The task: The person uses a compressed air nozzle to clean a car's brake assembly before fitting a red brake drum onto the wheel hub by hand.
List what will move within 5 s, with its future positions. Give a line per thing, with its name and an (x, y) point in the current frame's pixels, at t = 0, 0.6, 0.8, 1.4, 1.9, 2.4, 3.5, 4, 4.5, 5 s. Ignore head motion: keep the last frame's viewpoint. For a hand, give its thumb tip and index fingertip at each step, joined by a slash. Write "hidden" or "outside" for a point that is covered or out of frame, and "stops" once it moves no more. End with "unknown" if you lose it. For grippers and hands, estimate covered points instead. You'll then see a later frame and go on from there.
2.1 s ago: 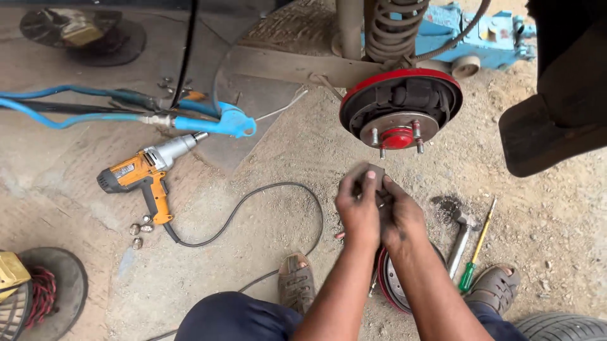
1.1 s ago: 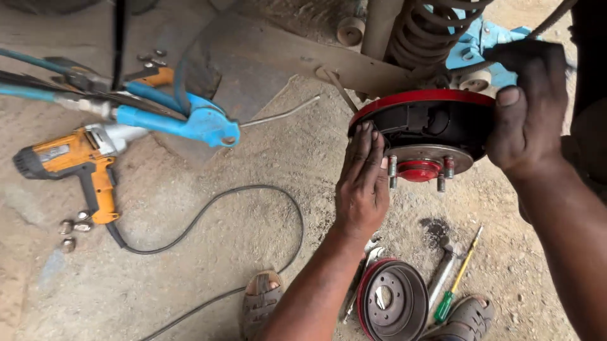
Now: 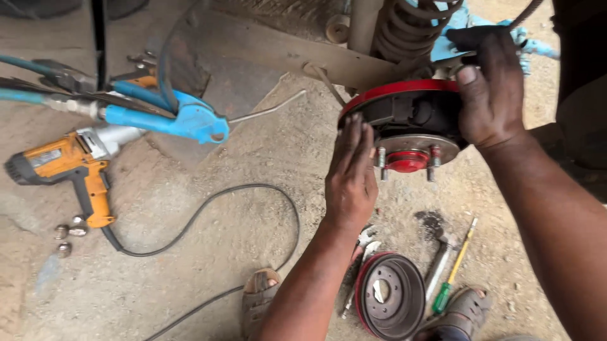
small piece of dark sandpaper: hidden (350, 123) (349, 126) (347, 133) (343, 153) (342, 159) (357, 115) (348, 138) (348, 134) (347, 130)
left hand: (364, 156)/(365, 130) (360, 158)/(355, 129) (363, 147)/(355, 121) (357, 152)/(361, 143) (348, 158)/(348, 148) (348, 164)/(350, 156) (362, 139)/(359, 125) (359, 148)/(350, 126) (374, 147)/(374, 117) (357, 141)/(362, 115)
right hand: (461, 74)/(456, 42) (457, 71)/(457, 43) (460, 68)/(458, 42) (462, 68)/(460, 48) (463, 78)/(457, 54) (464, 82)/(459, 66) (469, 68)/(462, 52) (452, 71)/(450, 57) stops

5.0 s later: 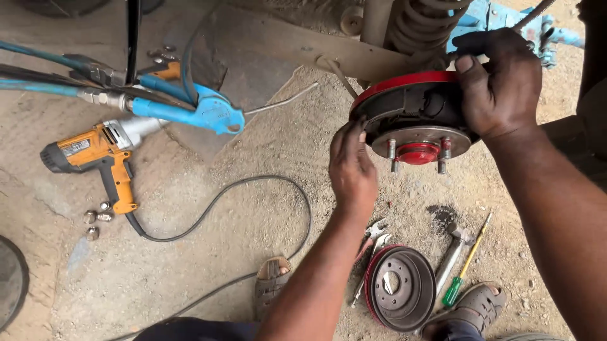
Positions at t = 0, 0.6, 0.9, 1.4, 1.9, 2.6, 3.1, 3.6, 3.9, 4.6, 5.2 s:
small piece of dark sandpaper: (358, 123) (357, 124) (357, 124) (357, 125) hidden hidden (357, 125) (348, 135) (357, 145) (351, 145) hidden
left hand: (368, 134)/(374, 108) (376, 135)/(382, 108) (388, 129)/(394, 107) (368, 142)/(370, 118) (382, 132)/(391, 109) (374, 133)/(378, 116) (366, 122)/(370, 111) (352, 132)/(355, 125) (354, 143)/(355, 134) (353, 141)/(354, 133) (382, 145)/(382, 119)
right hand: (465, 59)/(465, 48) (461, 69)/(458, 60) (465, 72)/(459, 59) (462, 71)/(459, 58) (458, 76)/(455, 64) (458, 73)/(458, 61) (459, 76)/(458, 67) (460, 77)/(459, 69) (464, 72)/(459, 65) (476, 74)/(472, 62) (459, 77)/(455, 67)

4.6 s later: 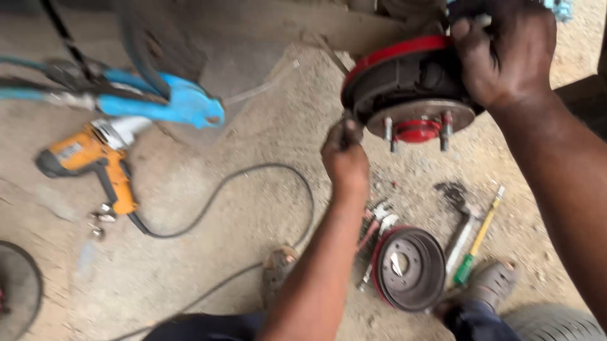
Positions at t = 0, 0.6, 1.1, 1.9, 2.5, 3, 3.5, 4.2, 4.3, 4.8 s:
small piece of dark sandpaper: (348, 122) hidden hidden hidden hidden hidden (380, 196) (364, 318) (358, 320) hidden
left hand: (349, 119)/(351, 109) (376, 120)/(374, 92) (375, 115)/(372, 86) (376, 119)/(386, 89) (398, 110)/(410, 82) (378, 122)/(381, 92) (377, 197)/(373, 194) (338, 163)/(337, 144) (256, 139)/(251, 128) (109, 108)/(108, 75)
right hand: (480, 31)/(476, 17) (459, 37)/(457, 25) (461, 32)/(466, 21) (460, 35)/(459, 26) (466, 36)/(467, 21) (473, 33)/(469, 17) (476, 82)/(506, 53) (356, 312)/(364, 323) (351, 321)/(362, 314) (347, 316)/(360, 296)

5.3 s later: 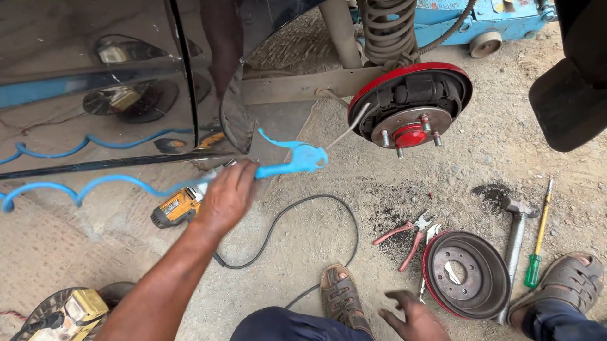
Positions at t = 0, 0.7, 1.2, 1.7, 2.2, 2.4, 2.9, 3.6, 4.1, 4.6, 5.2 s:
blue air blow gun with coiled hose: (299, 161) (362, 265) (308, 254) (317, 236) (345, 241) (361, 228) (377, 189) (451, 207) (388, 221) (320, 200) (334, 187)
left hand: (255, 181)/(255, 162) (336, 269)/(307, 251) (318, 256)/(292, 249) (317, 246)/(296, 238) (334, 256)/(317, 240) (337, 254)/(322, 236) (332, 295)/(291, 262) (225, 275)/(256, 258) (178, 291)/(202, 266) (154, 303)/(185, 279) (166, 293)/(199, 276)
right hand: (381, 313)/(389, 294) (350, 225)/(324, 238) (312, 223)/(320, 241) (320, 208)/(332, 226) (345, 202)/(353, 208) (358, 187)/(360, 197) (381, 161)/(369, 170) (447, 182)/(433, 186) (385, 202)/(387, 202) (320, 190)/(330, 202) (326, 183)/(346, 194)

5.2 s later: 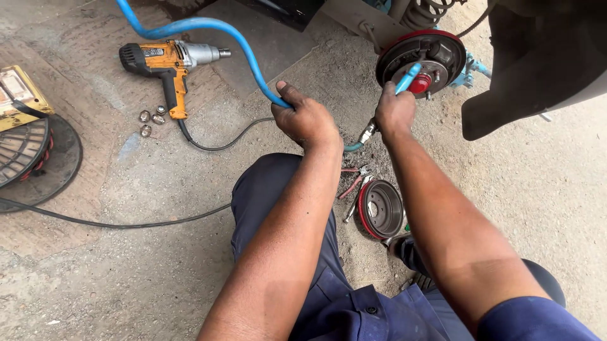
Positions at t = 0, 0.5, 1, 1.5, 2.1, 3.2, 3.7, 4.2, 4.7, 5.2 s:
blue air blow gun with coiled hose: (406, 81) (430, 79) (398, 74) (389, 77) (375, 91) (360, 115) (356, 116) (373, 97) (449, 103) (428, 126)
left hand: (280, 84)/(295, 92) (290, 88)/(304, 92) (291, 89)/(300, 96) (291, 88)/(301, 96) (293, 85)/(303, 96) (317, 115)/(319, 127) (322, 115)/(323, 127) (315, 104)/(319, 114) (348, 96)/(366, 115) (345, 110)/(360, 122)
right hand: (386, 84)/(386, 101) (410, 79)/(404, 96) (381, 86)/(387, 104) (370, 86)/(378, 108) (360, 97)/(369, 117) (354, 133)/(378, 121) (315, 124)/(316, 124) (361, 109)/(381, 118) (457, 85)/(426, 96) (434, 113)/(406, 117)

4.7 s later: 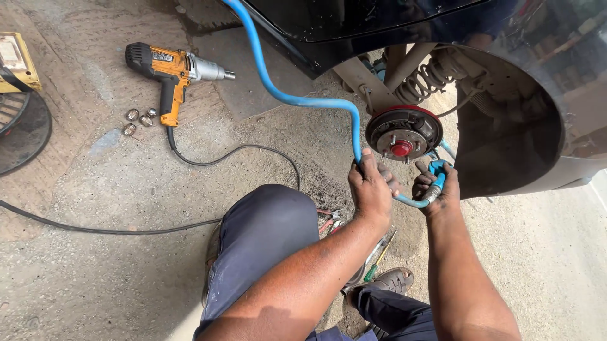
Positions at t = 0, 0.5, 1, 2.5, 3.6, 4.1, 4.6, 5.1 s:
blue air blow gun with coiled hose: (438, 174) (414, 188) (424, 177) (409, 142) (416, 144) (538, 161) (442, 220) (447, 251)
red brake drum: (356, 256) (356, 256) (356, 256) (356, 256) (356, 256) (380, 252) (346, 252) (349, 257)
left hand: (366, 148)/(376, 168) (356, 157)/(366, 171) (343, 153)/(353, 166) (306, 143)/(319, 159) (301, 154)/(318, 169) (388, 241)/(373, 250) (345, 262)/(323, 254) (343, 257)/(328, 248)
right hand: (447, 161)/(419, 163) (421, 178)/(397, 176) (436, 166)/(406, 167) (405, 136)/(391, 145) (426, 133)/(400, 135) (556, 146)/(530, 146) (452, 221)/(436, 217) (454, 222)/(430, 211)

